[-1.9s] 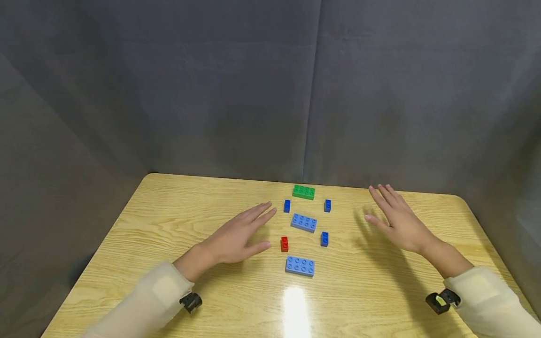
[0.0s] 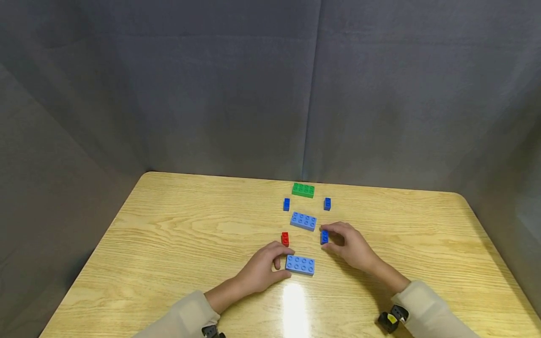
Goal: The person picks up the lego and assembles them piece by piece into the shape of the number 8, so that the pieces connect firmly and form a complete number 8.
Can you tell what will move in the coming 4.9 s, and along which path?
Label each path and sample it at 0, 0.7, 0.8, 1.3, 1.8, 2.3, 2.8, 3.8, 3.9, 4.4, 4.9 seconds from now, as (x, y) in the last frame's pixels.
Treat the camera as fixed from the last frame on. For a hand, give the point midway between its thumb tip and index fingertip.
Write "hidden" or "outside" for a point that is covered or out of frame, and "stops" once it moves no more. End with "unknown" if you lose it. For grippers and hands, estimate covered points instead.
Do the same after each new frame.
small dark blue brick: (325, 237) (325, 236) (325, 236) (320, 238) (315, 253) (313, 261) stops
right hand: (319, 233) (320, 233) (320, 232) (316, 235) (311, 248) (308, 255) (308, 257) stops

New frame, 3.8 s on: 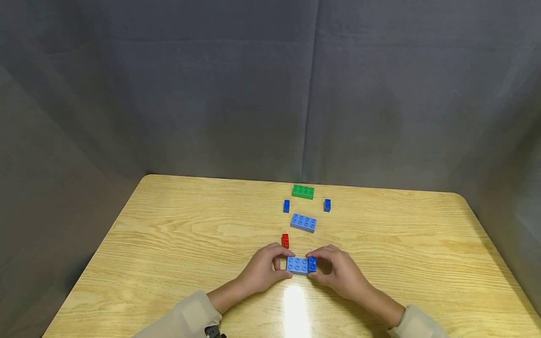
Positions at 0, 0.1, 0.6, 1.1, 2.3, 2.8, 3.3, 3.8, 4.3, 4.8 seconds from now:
small red brick: (285, 240) (285, 240) (285, 240) (285, 240) (285, 240) (285, 241) (284, 240) (283, 239) (286, 245) (290, 255)
left hand: (293, 259) (293, 259) (293, 260) (293, 257) (288, 236) (289, 237) (288, 237) (286, 235) (289, 242) (293, 251)

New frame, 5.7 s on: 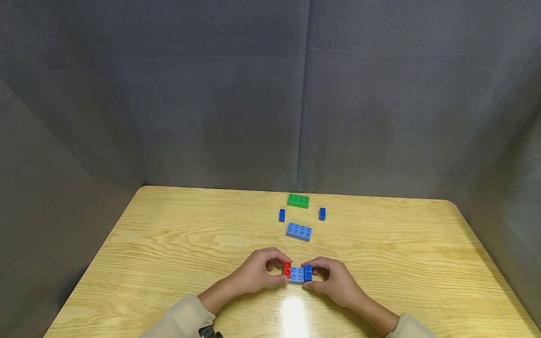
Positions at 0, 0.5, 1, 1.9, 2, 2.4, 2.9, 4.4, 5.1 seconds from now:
right hand: (301, 270) (301, 270) (301, 270) (301, 270) (301, 270) (302, 261) (308, 231) (300, 228) (301, 227)

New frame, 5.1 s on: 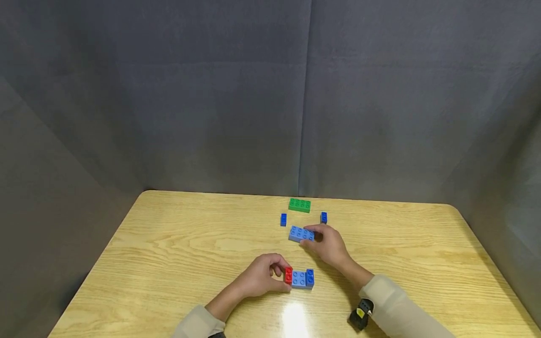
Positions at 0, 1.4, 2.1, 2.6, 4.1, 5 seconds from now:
light blue 2x4 brick: (302, 235) (316, 237) (310, 256) (304, 268) (300, 272) (301, 273)
right hand: (302, 231) (315, 235) (309, 252) (302, 264) (298, 269) (299, 269)

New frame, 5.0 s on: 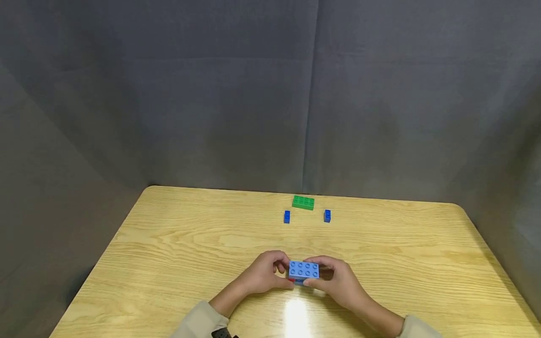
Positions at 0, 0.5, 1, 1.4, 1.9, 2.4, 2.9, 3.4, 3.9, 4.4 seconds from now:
small dark blue brick: (287, 217) (287, 217) (287, 217) (287, 217) (287, 217) (287, 217) (287, 216) (288, 216) (285, 208) (292, 203)
left hand: (294, 271) (293, 271) (294, 270) (288, 254) (285, 217) (288, 208) (289, 213) (290, 213) (288, 207) (294, 204)

